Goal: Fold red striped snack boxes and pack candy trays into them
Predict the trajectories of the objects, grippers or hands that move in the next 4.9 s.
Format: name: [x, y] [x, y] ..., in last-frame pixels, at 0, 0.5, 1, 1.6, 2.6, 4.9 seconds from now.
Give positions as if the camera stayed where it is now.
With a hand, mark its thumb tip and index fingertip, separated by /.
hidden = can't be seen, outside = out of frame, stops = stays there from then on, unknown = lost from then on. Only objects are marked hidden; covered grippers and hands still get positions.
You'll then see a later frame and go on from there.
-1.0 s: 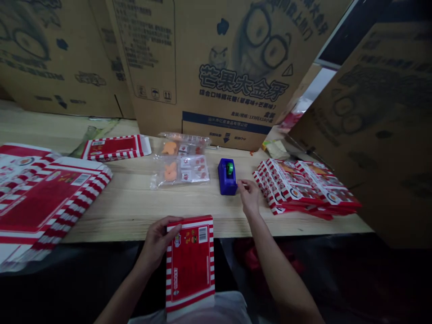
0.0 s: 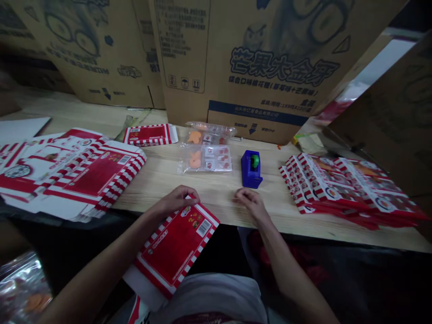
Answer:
red striped snack box: [174, 250] [176, 254] [176, 228] [177, 206] [177, 211] [197, 190]
clear wrapped candy tray: [207, 159] [207, 159] [207, 159] [207, 159] [237, 206] hidden
right hand: [238, 193]/[239, 197] [204, 216]/[210, 210] [201, 183]/[202, 188] [201, 146]/[198, 146] [222, 181]/[220, 184] unknown

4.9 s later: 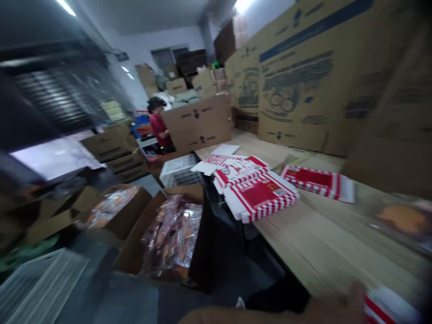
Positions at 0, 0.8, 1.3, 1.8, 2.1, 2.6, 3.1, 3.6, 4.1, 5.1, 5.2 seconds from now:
red striped snack box: [391, 310] hidden hidden outside outside outside outside outside outside outside outside

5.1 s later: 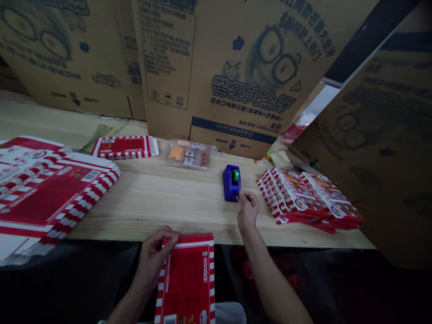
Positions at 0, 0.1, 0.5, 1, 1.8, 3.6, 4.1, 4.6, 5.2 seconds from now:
red striped snack box: [187, 281] [187, 282] [190, 292] [198, 293] [201, 297] hidden [323, 189] stops
red striped snack box: [53, 195] [53, 195] [53, 195] [53, 195] [53, 195] [60, 186] [187, 228] [197, 228] [192, 269]
left hand: [178, 237]/[177, 244] [178, 237]/[178, 243] [185, 240]/[183, 246] [195, 230]/[196, 246] [195, 239]/[199, 252] [77, 208]/[35, 151] [181, 237]/[168, 208] [182, 239]/[181, 248] [178, 229]/[174, 208]
right hand: [240, 192]/[236, 195] [239, 199]/[237, 201] [236, 203]/[238, 209] [200, 252]/[210, 240] [203, 245]/[208, 244] [230, 210]/[228, 205] [196, 235]/[194, 227] [211, 212]/[211, 207] [214, 228]/[214, 212]

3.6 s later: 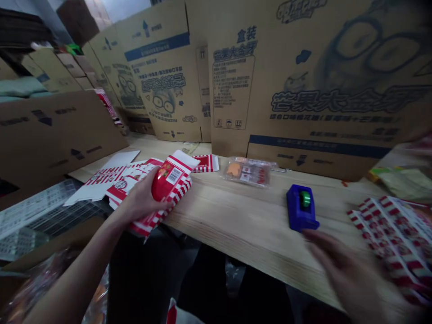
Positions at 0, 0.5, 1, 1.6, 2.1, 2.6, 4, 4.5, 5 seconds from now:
red striped snack box: [165, 187] [241, 242] [252, 246] [245, 290] [245, 289] [245, 296] stops
left hand: [171, 202]/[159, 166] [235, 250]/[225, 218] [236, 252]/[235, 262] [232, 241]/[230, 220] [236, 233]/[233, 233] [233, 239]/[238, 242] [238, 247]/[238, 248] stops
right hand: [294, 240]/[292, 233] [251, 253]/[248, 245] [269, 234]/[268, 229] [273, 255]/[274, 237] [271, 243]/[270, 236] [270, 250]/[263, 247] [288, 248]/[288, 245] unknown

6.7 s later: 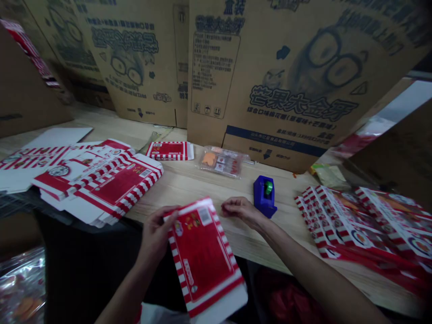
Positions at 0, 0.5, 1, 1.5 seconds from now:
red striped snack box: [204, 259] [185, 222] [181, 223] [170, 224]
clear wrapped candy tray: [221, 162] [219, 162] [218, 164] [229, 223]
left hand: [179, 213]/[179, 209] [172, 244]/[173, 204] [176, 247]/[195, 206] [173, 243]/[189, 208]
right hand: [224, 208]/[223, 210] [225, 154]/[222, 150] [238, 180]/[233, 183] [235, 243]/[226, 244]

